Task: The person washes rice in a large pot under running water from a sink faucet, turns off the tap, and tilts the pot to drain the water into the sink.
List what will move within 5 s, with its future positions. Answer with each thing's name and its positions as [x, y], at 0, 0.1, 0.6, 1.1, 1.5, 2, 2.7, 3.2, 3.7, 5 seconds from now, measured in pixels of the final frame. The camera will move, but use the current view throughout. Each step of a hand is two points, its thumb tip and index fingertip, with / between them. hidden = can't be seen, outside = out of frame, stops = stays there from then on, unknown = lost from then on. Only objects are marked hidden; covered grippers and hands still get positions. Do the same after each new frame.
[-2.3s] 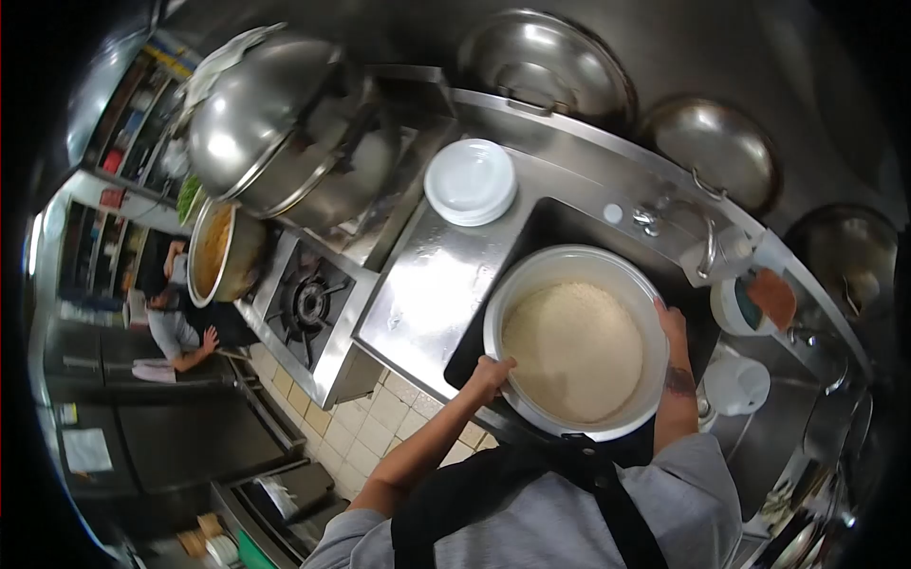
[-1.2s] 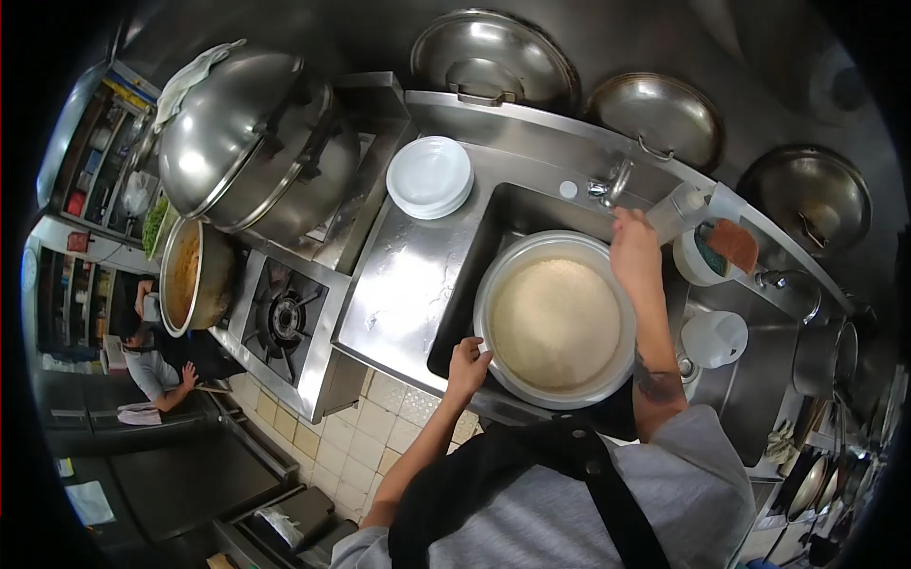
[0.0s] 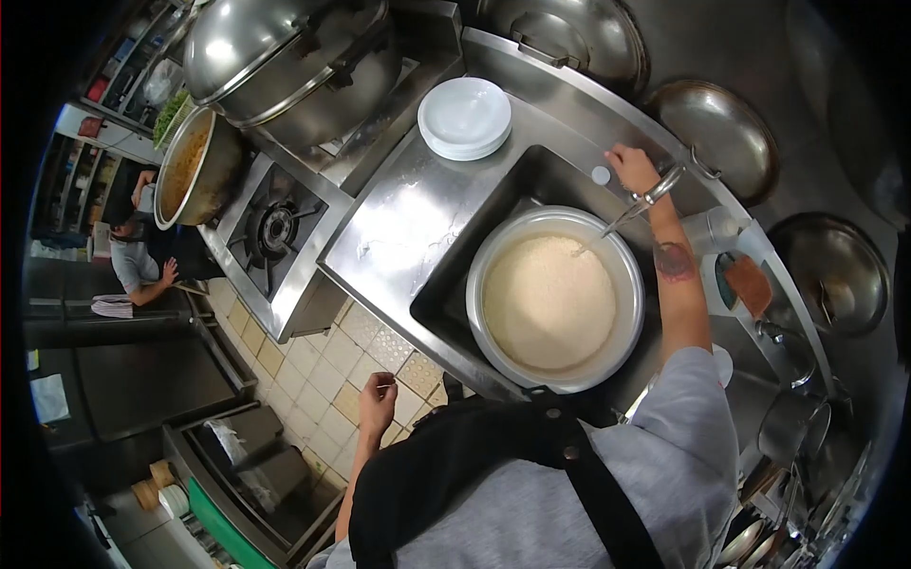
chrome tap handle: [619, 158] [629, 159] [634, 182] stops
left hand: [393, 385]/[391, 377] [384, 397]/[382, 390] [354, 438]/[356, 442] [299, 431]/[301, 435] [245, 371]/[252, 381] [227, 345]/[234, 344] [265, 345]/[269, 341] [310, 389]/[315, 384] [479, 310]/[492, 314] [533, 267]/[517, 269]
right hand: [612, 154]/[614, 156] [620, 158]/[625, 158] [580, 276]/[593, 261] [404, 336]/[425, 311] [306, 279]/[318, 259] [283, 350]/[299, 340] [312, 475]/[316, 477] [365, 505]/[372, 505] [444, 497]/[454, 494] [530, 277]/[550, 268]

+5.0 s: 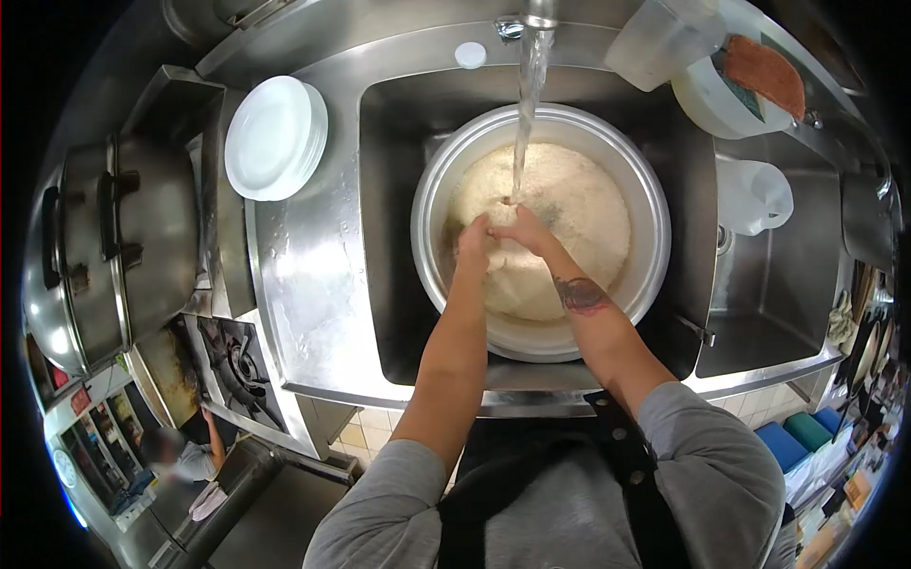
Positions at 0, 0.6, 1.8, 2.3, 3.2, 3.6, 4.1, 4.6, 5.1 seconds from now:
left hand: [488, 216]/[476, 225] [495, 197]/[482, 184] [502, 209]/[511, 218] [488, 195]/[488, 199] [502, 214]/[493, 204] [497, 245]/[481, 257] [506, 191]/[513, 195] [502, 202]/[488, 191] [513, 214]/[510, 217]
right hand: [493, 230]/[509, 200] [530, 193]/[531, 151] [524, 225]/[540, 202] [490, 208]/[499, 199] [513, 218]/[516, 199] [584, 224]/[604, 206] [506, 211]/[509, 192] [520, 199]/[518, 178] [512, 236]/[514, 220]

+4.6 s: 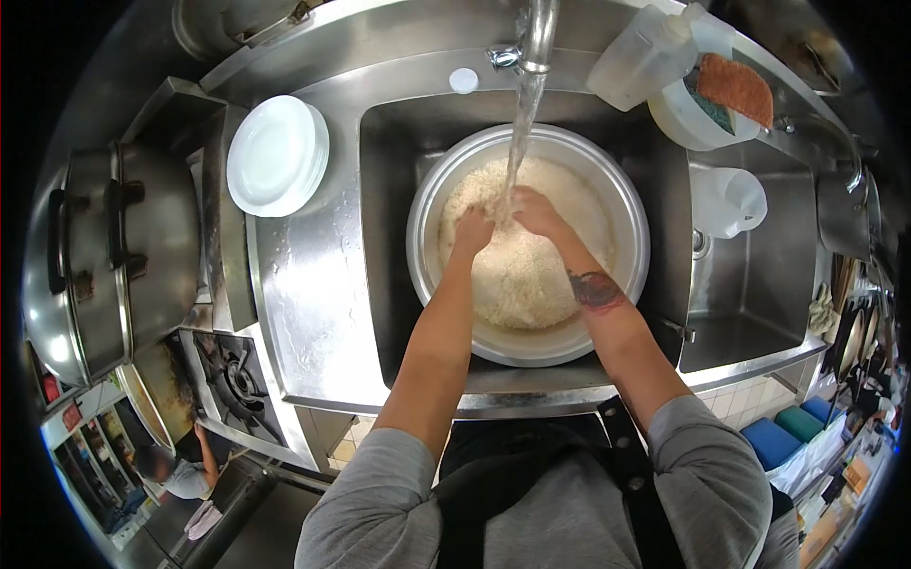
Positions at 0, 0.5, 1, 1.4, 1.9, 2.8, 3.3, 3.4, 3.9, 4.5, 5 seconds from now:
left hand: [490, 217]/[476, 207] [502, 228]/[499, 231] [481, 262]/[465, 261] [512, 259]/[522, 268] [494, 209]/[497, 211] [500, 222]/[493, 225] [487, 263]/[475, 262] [496, 265]/[482, 272] [519, 270]/[530, 277] [481, 249]/[464, 243] [485, 220]/[518, 218]
right hand: [508, 214]/[505, 195] [501, 249]/[502, 234] [564, 239]/[586, 222] [522, 269]/[528, 270] [497, 225]/[499, 208] [506, 242]/[509, 227] [564, 255]/[583, 235] [557, 272]/[579, 256] [528, 285]/[522, 287] [548, 246]/[569, 214] [509, 240]/[522, 230]

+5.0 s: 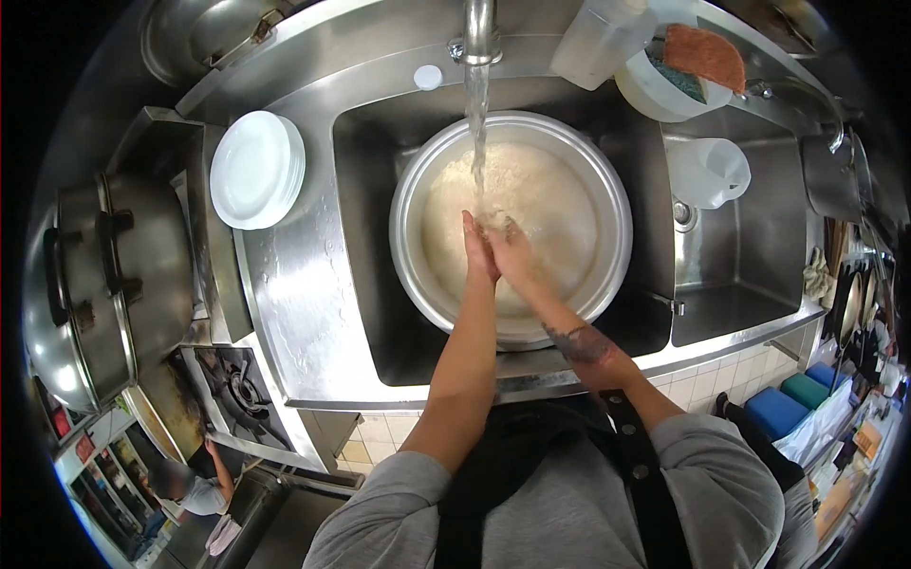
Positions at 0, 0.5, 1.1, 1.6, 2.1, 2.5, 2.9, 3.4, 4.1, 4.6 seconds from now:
left hand: [463, 211]/[496, 206] [463, 203]/[504, 204] [460, 176]/[475, 180] [476, 218]/[458, 202] [494, 243]/[505, 249] [477, 229]/[470, 218] [485, 249]/[480, 248] [487, 225]/[496, 238] [504, 260]/[504, 257] [480, 226]/[472, 218]
right hand: [488, 228]/[501, 218] [501, 197]/[486, 210] [484, 171]/[466, 174] [512, 218]/[523, 194] [499, 265]/[497, 245] [516, 217]/[522, 204] [527, 237]/[543, 217] [506, 243]/[512, 240] [514, 263]/[526, 243] [496, 215]/[513, 214]

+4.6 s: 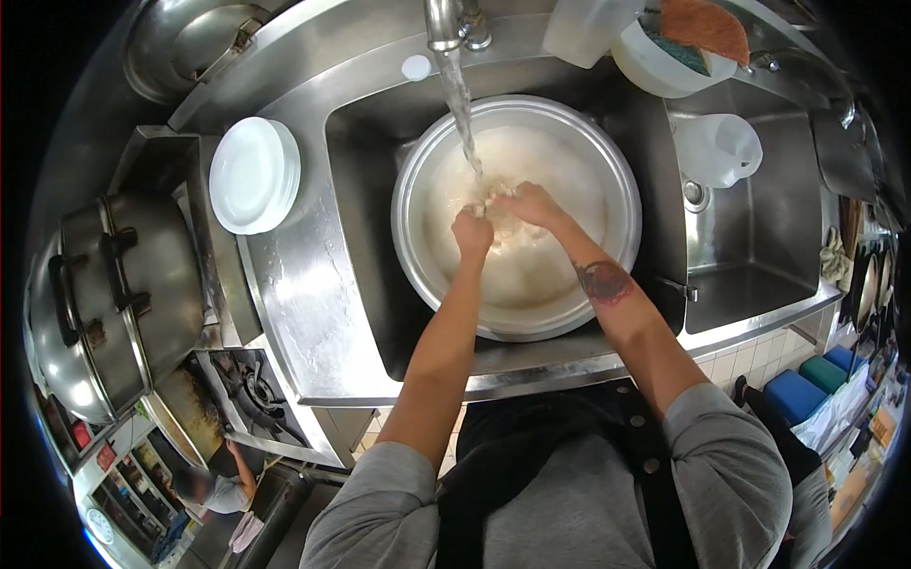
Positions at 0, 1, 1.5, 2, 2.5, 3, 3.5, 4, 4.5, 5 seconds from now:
left hand: [484, 215]/[475, 207] [477, 227]/[460, 215] [497, 259]/[494, 254] [517, 229]/[520, 221] [474, 230]/[467, 230] [498, 203]/[494, 212] [464, 172]/[462, 164] [484, 198]/[476, 195] [483, 244]/[465, 235] [517, 241]/[525, 245]
right hand: [498, 203]/[516, 201] [530, 187]/[536, 165] [541, 245]/[546, 242] [521, 235]/[520, 224] [551, 208]/[563, 190] [515, 219]/[519, 212] [552, 157]/[560, 153] [503, 174]/[507, 158] [544, 213]/[560, 209] [529, 246]/[526, 248]

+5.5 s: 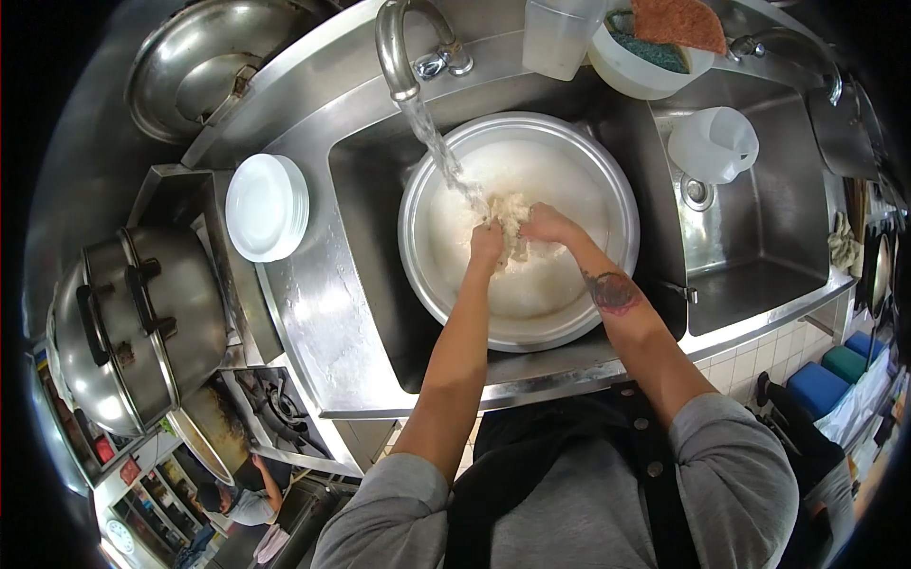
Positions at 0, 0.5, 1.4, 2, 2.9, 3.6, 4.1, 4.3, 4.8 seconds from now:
left hand: [500, 222]/[500, 229] [504, 247]/[493, 239] [485, 211]/[478, 196] [503, 272]/[493, 272] [465, 226]/[449, 217] [486, 213]/[490, 218] [485, 190]/[478, 182] [488, 198]/[473, 181] [495, 269]/[488, 260]
right hand: [521, 232]/[530, 225] [538, 233]/[549, 210] [523, 200]/[518, 178] [550, 248]/[564, 245] [528, 203]/[540, 171] [503, 215]/[518, 214] [510, 182]/[510, 171] [523, 183]/[531, 175] [553, 239]/[565, 238]

